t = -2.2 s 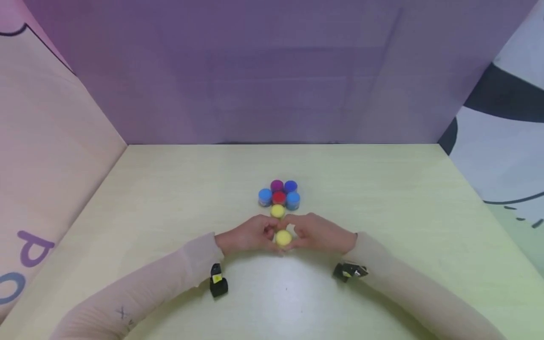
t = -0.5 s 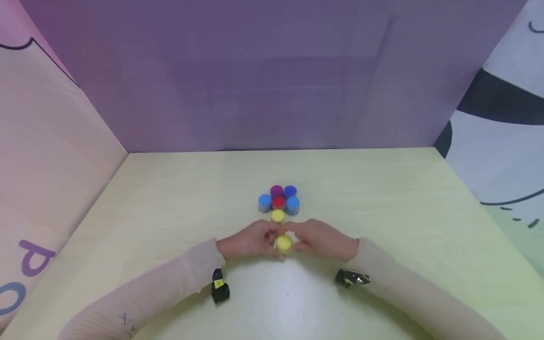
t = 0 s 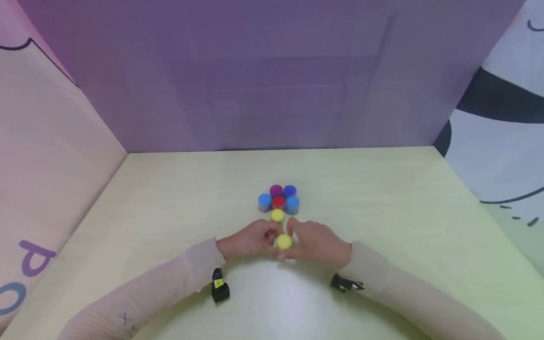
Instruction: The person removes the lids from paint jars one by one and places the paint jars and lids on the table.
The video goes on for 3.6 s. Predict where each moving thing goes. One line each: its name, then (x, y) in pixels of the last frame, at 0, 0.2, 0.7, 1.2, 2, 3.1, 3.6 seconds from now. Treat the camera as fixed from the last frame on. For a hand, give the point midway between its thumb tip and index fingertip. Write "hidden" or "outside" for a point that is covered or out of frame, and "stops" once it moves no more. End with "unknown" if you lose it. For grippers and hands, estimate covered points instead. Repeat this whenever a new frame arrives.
small yellow paint jar: (284, 248) (284, 248) (283, 248) (284, 248) (282, 244) (253, 219) (245, 201)
yellow jar lid: (284, 242) (284, 241) (283, 241) (283, 240) (294, 231) (322, 206) (322, 205)
left hand: (285, 248) (284, 248) (285, 248) (286, 249) (286, 248) (257, 222) (249, 204)
right hand: (285, 247) (284, 247) (283, 244) (283, 243) (295, 234) (322, 209) (323, 207)

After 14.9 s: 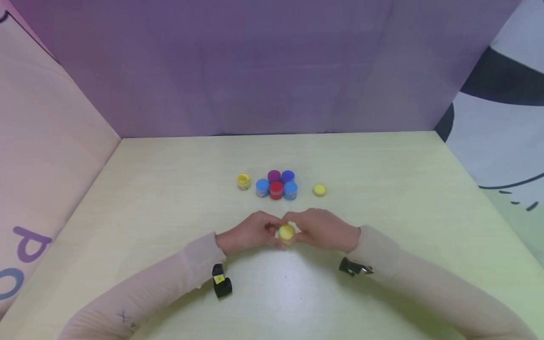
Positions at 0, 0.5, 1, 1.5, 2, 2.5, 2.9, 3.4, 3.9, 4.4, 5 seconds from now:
small yellow paint jar: (286, 239) (286, 238) (285, 238) (287, 240) (286, 238) (286, 238) (287, 239) (285, 237) (284, 233) (268, 219) (244, 201)
yellow jar lid: (286, 231) (287, 232) (286, 231) (287, 232) (287, 231) (287, 231) (287, 231) (290, 228) (301, 222) (317, 211) (338, 196)
left hand: (291, 239) (291, 238) (291, 238) (290, 240) (290, 237) (291, 237) (291, 238) (291, 237) (289, 235) (271, 220) (248, 202)
right hand: (285, 235) (289, 237) (288, 236) (286, 233) (287, 238) (288, 237) (288, 232) (293, 229) (302, 223) (320, 213) (341, 198)

